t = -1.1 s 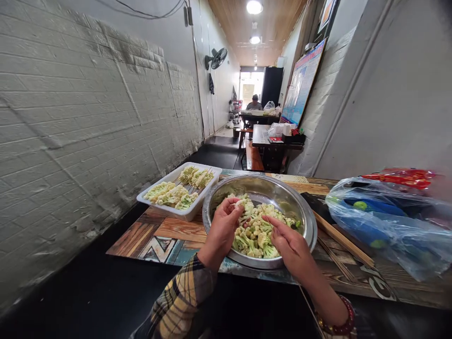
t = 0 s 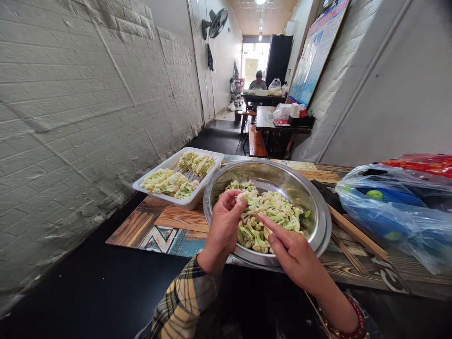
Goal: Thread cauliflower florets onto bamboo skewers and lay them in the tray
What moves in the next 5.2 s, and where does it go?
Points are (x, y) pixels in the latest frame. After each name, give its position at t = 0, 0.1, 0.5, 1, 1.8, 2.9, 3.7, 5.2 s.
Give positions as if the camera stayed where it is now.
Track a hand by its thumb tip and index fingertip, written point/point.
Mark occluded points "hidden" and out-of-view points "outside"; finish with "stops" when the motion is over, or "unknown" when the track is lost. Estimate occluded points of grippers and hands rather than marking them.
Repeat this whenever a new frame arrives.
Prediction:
white cauliflower floret: (242, 197) (241, 199) (240, 198) (245, 201) (243, 203) (247, 208) (246, 206) (250, 208)
left hand: (249, 200)/(243, 196) (248, 199)/(243, 196) (245, 199)/(241, 195) (251, 204)/(247, 200) (250, 206)/(247, 198) (255, 212)/(253, 205) (254, 209)/(253, 214) (260, 212)/(255, 214)
right hand: (271, 239)/(256, 215) (271, 238)/(256, 216) (270, 236)/(255, 215) (272, 235)/(259, 213) (269, 234)/(258, 239) (270, 232)/(265, 243) (270, 234)/(262, 242) (269, 234)/(261, 240)

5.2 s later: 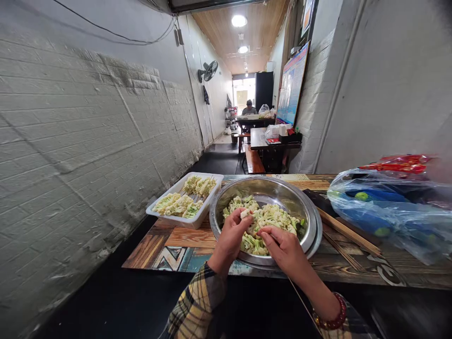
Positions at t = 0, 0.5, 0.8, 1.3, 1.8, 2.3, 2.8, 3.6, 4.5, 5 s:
bamboo skewer with cauliflower: (267, 242) (268, 241) (272, 235) (295, 221) (298, 220) (293, 221) (289, 224) (268, 238) stops
white cauliflower floret: (246, 215) (244, 214) (255, 217) (283, 203) (285, 205) (281, 207) (275, 209) (256, 228) stops
green-stemmed cauliflower floret: hidden hidden hidden hidden hidden (260, 209) (254, 207) (246, 206) stops
left hand: (254, 217)/(251, 219) (254, 214)/(248, 219) (267, 220)/(260, 224) (261, 215)/(260, 215) (266, 228)/(269, 229) (262, 211)/(257, 204) (254, 208)/(253, 207) (245, 206)/(243, 206) (244, 207)/(241, 208) (248, 209)/(245, 211)
right hand: (262, 234)/(257, 240) (263, 233)/(261, 242) (267, 228)/(266, 240) (294, 213)/(287, 218) (297, 214)/(290, 223) (294, 218)/(287, 226) (287, 219)/(283, 229) (266, 234)/(268, 248) (265, 232)/(268, 247) (268, 233)/(272, 248)

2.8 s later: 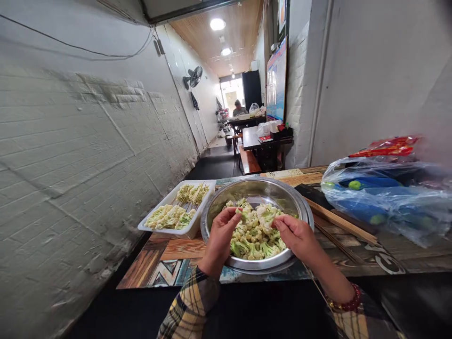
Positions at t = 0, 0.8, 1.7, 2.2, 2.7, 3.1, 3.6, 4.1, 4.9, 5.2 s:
bamboo skewer with cauliflower: (278, 226) (257, 244) (256, 243) (258, 242) (266, 240) (264, 236) (257, 241) (255, 240) (257, 242) (265, 232)
white cauliflower floret: (263, 212) (245, 234) (243, 234) (244, 232) (252, 233) (252, 229) hidden hidden hidden hidden
green-stemmed cauliflower floret: (242, 213) (233, 213) (233, 213) (234, 215) (243, 216) (248, 218) (244, 218) (238, 214) (243, 218) (256, 211)
left hand: (242, 214)/(241, 212) (231, 213)/(230, 213) (230, 214)/(229, 216) (234, 216)/(233, 218) (242, 221)/(241, 223) (248, 222)/(246, 223) (242, 217)/(245, 226) (236, 213)/(235, 228) (239, 217)/(244, 228) (225, 210)/(234, 208)
right hand: (276, 222)/(274, 232) (255, 240)/(259, 254) (254, 238)/(259, 254) (258, 239)/(263, 254) (266, 238)/(266, 249) (265, 234)/(264, 244) (257, 239)/(255, 247) (256, 241)/(252, 245) (257, 240)/(254, 247) (263, 232)/(259, 236)

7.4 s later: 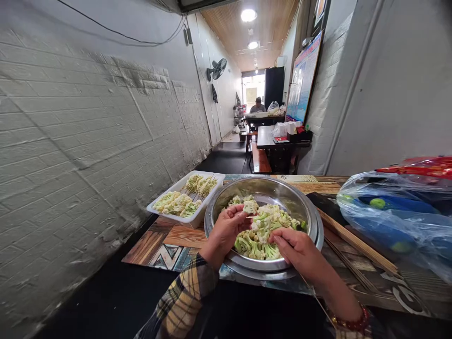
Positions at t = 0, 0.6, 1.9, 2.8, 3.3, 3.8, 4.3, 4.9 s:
bamboo skewer with cauliflower: (274, 239) (266, 242) stops
pale cauliflower floret: (249, 207) (243, 209) (242, 209) (243, 209) (240, 211) (233, 206) (238, 216) (236, 212)
left hand: (249, 212)/(247, 209) (245, 214)/(243, 211) (241, 213)/(241, 209) (242, 214)/(242, 210) (244, 213)/(244, 209) (235, 210)/(229, 205) (240, 213)/(242, 208) (240, 210)/(239, 209)
right hand: (275, 237)/(270, 247) (268, 239)/(265, 250) (266, 244)/(263, 253) stops

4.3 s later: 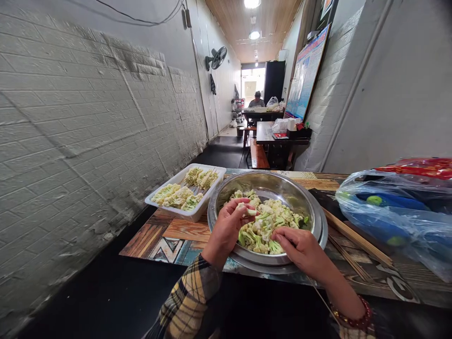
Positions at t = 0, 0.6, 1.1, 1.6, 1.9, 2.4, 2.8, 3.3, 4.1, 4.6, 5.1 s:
left hand: (249, 206)/(249, 202) (249, 203)/(247, 203) (243, 204)/(248, 196) (244, 205)/(249, 201) (249, 210)/(249, 196) (248, 207)/(250, 201) (249, 206)/(252, 202) (249, 208)/(249, 201) (254, 213)/(255, 207) (253, 210)/(254, 214) (251, 211)/(250, 211)

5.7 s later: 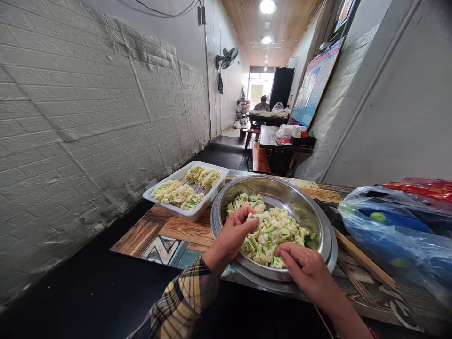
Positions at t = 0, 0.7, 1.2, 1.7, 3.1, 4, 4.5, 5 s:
bamboo skewer with cauliflower: (280, 252) (282, 251) (276, 254) (276, 255) (307, 242) (298, 245) (295, 246) (286, 250)
pale cauliflower floret: (254, 218) (259, 221) (253, 221) (255, 223) (297, 223) (287, 228) (279, 228) (269, 233)
small green cauliflower floret: hidden hidden hidden hidden hidden (258, 203) (262, 208) (266, 207)
left hand: (261, 221)/(259, 222) (265, 228)/(261, 228) (264, 221)/(260, 227) (265, 222)/(260, 229) (246, 233)/(246, 235) (267, 210)/(257, 200) (265, 210)/(257, 207) (264, 210)/(261, 198)
right hand: (282, 252)/(276, 262) (284, 250)/(279, 261) (278, 253)/(275, 264) (279, 255)/(273, 260) (311, 239)/(300, 245) (303, 242)/(293, 253) (298, 244)/(290, 255) (289, 248)/(286, 262)

